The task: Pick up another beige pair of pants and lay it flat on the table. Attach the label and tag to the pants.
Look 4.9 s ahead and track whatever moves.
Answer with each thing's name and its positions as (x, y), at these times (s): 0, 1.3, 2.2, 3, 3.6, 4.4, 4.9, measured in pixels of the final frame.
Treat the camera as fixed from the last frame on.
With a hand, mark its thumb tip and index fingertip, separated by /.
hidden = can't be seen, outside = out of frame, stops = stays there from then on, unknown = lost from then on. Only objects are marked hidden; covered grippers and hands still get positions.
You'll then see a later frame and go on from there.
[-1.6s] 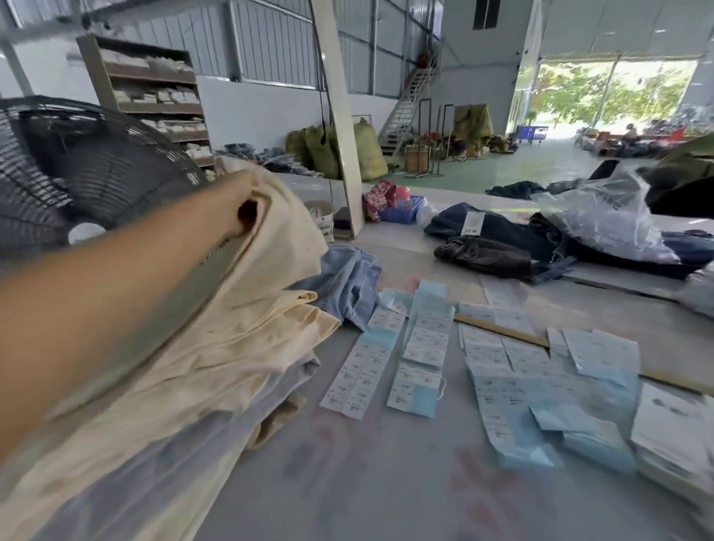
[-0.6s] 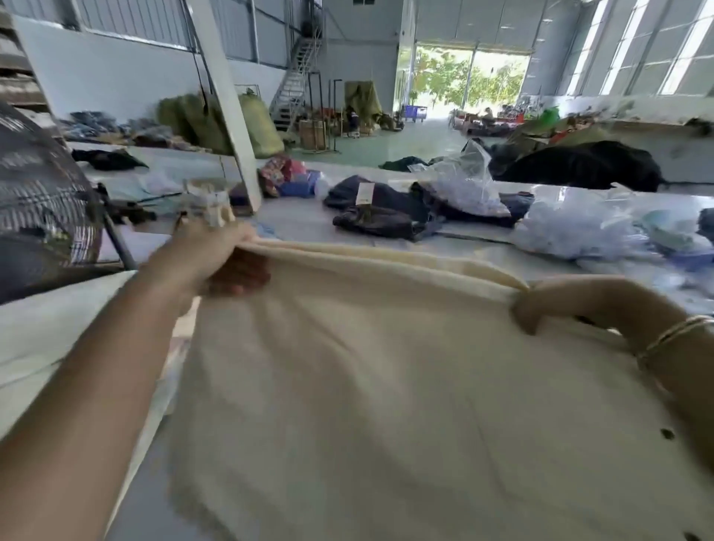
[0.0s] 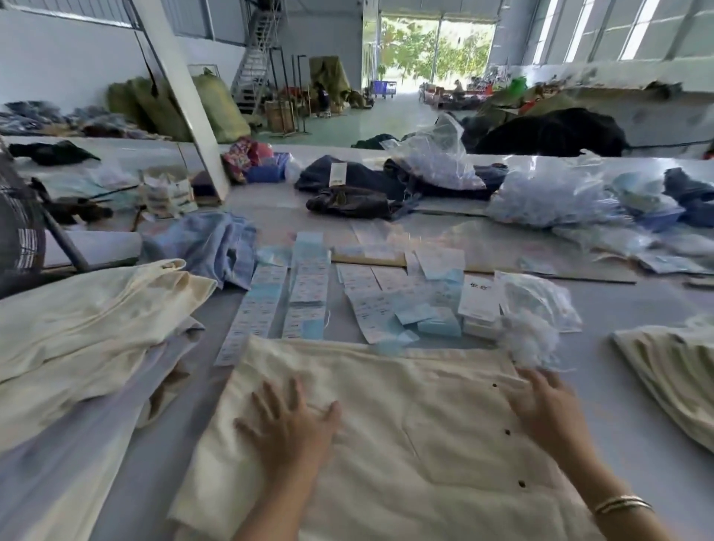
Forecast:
beige pants: (390, 446) (330, 449) (332, 450) (336, 450) (403, 472) (376, 420) (376, 420)
left hand: (335, 400)/(293, 376) (385, 430)/(394, 416) (404, 433)/(405, 434) (396, 446)/(412, 444) (405, 435)/(419, 427) (413, 433)/(416, 418) (413, 429)/(416, 416)
right hand: (516, 401)/(529, 380) (400, 415)/(406, 413) (402, 409)/(409, 419) (445, 410)/(433, 423) (579, 413)/(563, 412) (476, 314)/(476, 311) (482, 308)/(483, 313)

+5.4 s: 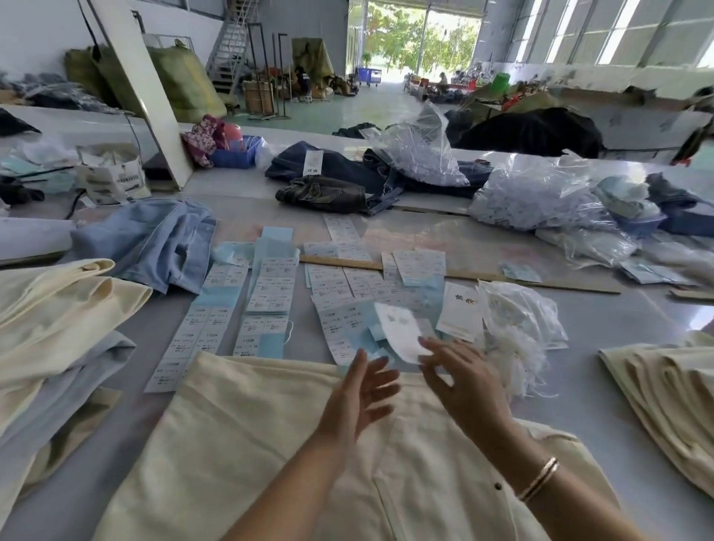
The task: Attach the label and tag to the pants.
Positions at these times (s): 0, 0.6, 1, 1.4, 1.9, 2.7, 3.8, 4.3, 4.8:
white hang tag: (402, 332) (397, 414) (417, 408) (417, 407) (418, 407) (417, 408) (372, 451) (362, 451) (357, 448)
small white sticker label: hidden hidden hidden hidden (410, 360) (473, 342) (428, 412) (365, 448) (359, 448)
left hand: (367, 352)/(395, 364) (401, 386)/(395, 377) (409, 395)/(407, 368) (408, 397)/(405, 372) (408, 396)/(404, 373) (404, 396)/(406, 376) (354, 420)/(372, 429) (347, 416)/(369, 425) (366, 424)/(372, 424)
right hand: (420, 364)/(422, 358) (421, 361)/(414, 349) (430, 359)/(416, 349) (407, 366)/(407, 359) (408, 357)/(409, 361) (482, 323)/(480, 323) (428, 421)/(418, 409) (367, 455)/(360, 449) (360, 471)/(355, 460)

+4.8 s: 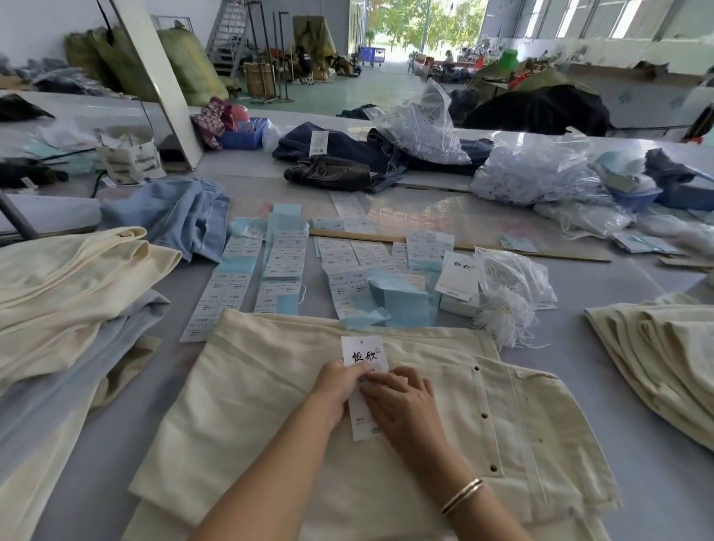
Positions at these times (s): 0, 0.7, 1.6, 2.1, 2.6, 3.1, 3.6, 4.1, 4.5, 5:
white hang tag: (365, 386) (393, 391) (399, 393) (449, 338) (437, 341) (434, 310) (385, 306) (366, 305) (352, 425) (373, 429)
small white sticker label: (366, 382) (393, 388) (399, 389) hidden hidden hidden hidden hidden (357, 417) (376, 425)
white tag string: hidden hidden (486, 287) (472, 301) (474, 299) (421, 340) (396, 333) (383, 361) (438, 349) (412, 360)
left hand: (372, 365)/(377, 365) (386, 360)/(390, 369) (383, 363)/(382, 359) (464, 293)/(460, 287) (472, 285)/(463, 290) (434, 312)/(426, 323) (395, 310)/(390, 312) (379, 312)/(372, 310) (370, 385)/(374, 339) (385, 375)/(391, 357)
right hand: (367, 399)/(363, 392) (503, 297)/(499, 297) (488, 279)/(486, 282) (481, 304)/(484, 291) (487, 310)/(486, 300) (498, 310)/(490, 309) (400, 359)/(394, 352) (356, 392)/(350, 402) (422, 357)/(426, 336) (394, 374)/(394, 345)

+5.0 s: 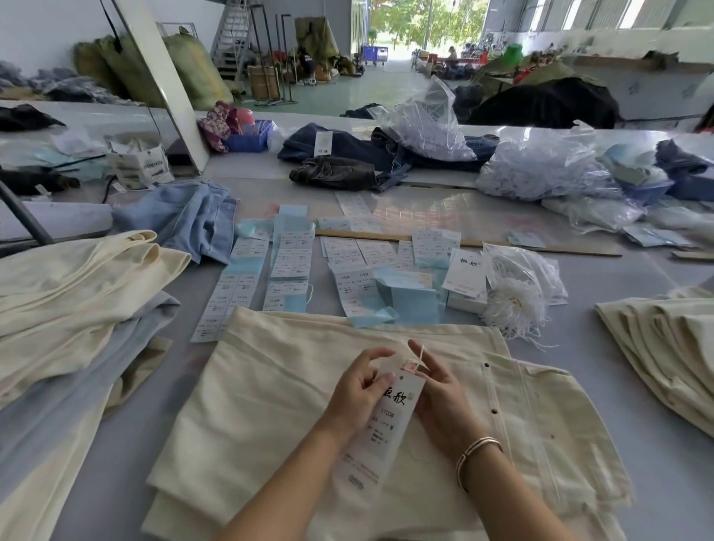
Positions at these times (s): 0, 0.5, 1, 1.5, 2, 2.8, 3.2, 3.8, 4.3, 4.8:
white hang tag: (382, 426) (381, 436) (378, 436) (379, 437) (378, 437) (390, 438) (414, 425) (512, 418) (502, 416) (501, 414)
small white sticker label: (385, 422) (385, 428) (383, 426) (383, 427) (385, 427) (396, 432) (417, 423) (460, 419) (490, 417) (490, 415)
white tag string: (419, 357) (422, 360) (428, 367) (430, 369) (432, 372) (406, 364) (453, 356) (540, 366) (537, 371) (528, 366)
left hand: (393, 372)/(399, 355) (391, 381)/(391, 373) (390, 378)/(391, 371) (393, 379)/(392, 374) (391, 378)/(389, 373) (388, 358)/(387, 360) (449, 347)/(448, 347) (536, 360)/(534, 359) (534, 369)/(533, 365) (521, 351)/(526, 356)
right hand: (402, 371)/(401, 343) (401, 377)/(403, 345) (396, 381)/(399, 348) (395, 377)/(400, 347) (392, 379)/(401, 346) (444, 350)/(430, 341) (454, 362)/(452, 371) (540, 369)/(533, 371) (540, 371)/(533, 376) (542, 376)/(537, 375)

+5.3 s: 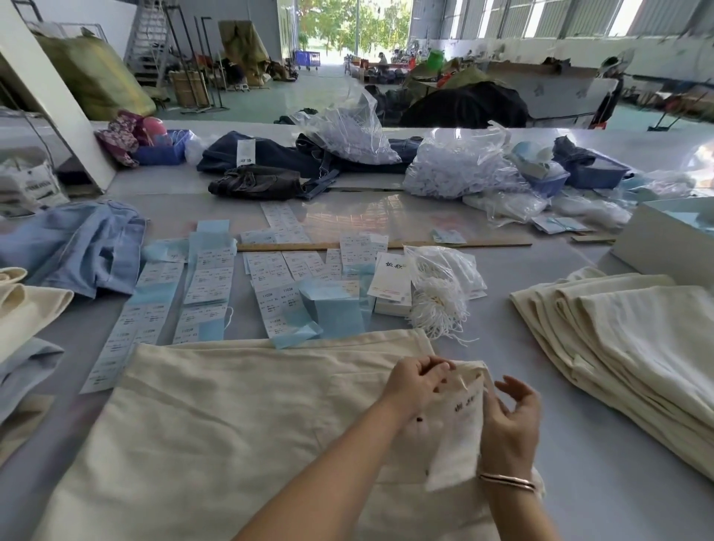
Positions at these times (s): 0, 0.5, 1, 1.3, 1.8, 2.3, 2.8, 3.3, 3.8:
white hang tag: (455, 435) (460, 425) (417, 423) (415, 416) (393, 420) (413, 434) (414, 431) (408, 430) (405, 433)
white tag string: (464, 378) (452, 368) (432, 355) (431, 353) (426, 357) (419, 363) stops
left hand: (444, 366)/(453, 369) (431, 363)/(440, 360) (415, 359)/(424, 359) (422, 349)/(430, 350) (419, 347)/(429, 348) (421, 369)/(410, 358) (423, 367)/(411, 363) (420, 374)/(414, 365) (415, 370)/(405, 359)
right hand: (486, 383)/(505, 375) (468, 361)/(485, 340) (436, 355)/(449, 337) (438, 359)/(448, 341) (431, 360)/(445, 339) (428, 361)/(440, 343) (424, 360)/(436, 344) (424, 363)/(432, 346) (419, 367)/(416, 357)

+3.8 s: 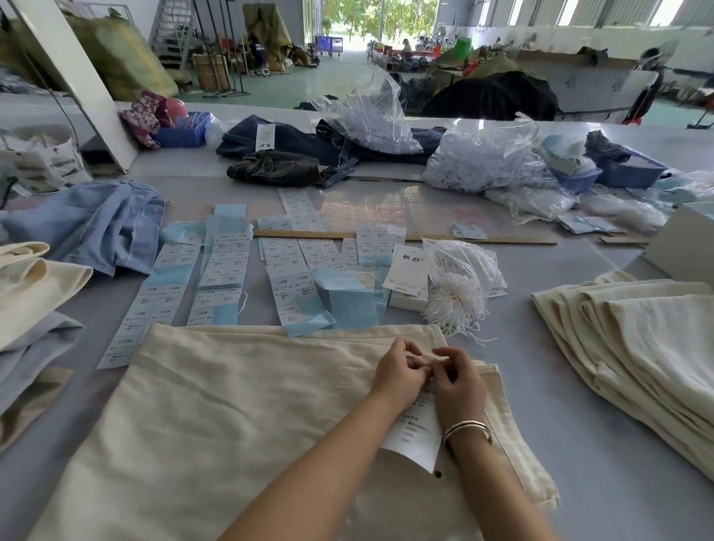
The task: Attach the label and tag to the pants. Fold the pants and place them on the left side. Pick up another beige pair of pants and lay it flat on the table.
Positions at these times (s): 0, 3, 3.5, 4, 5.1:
beige pants: (31, 288) hidden outside (293, 381) (244, 433)

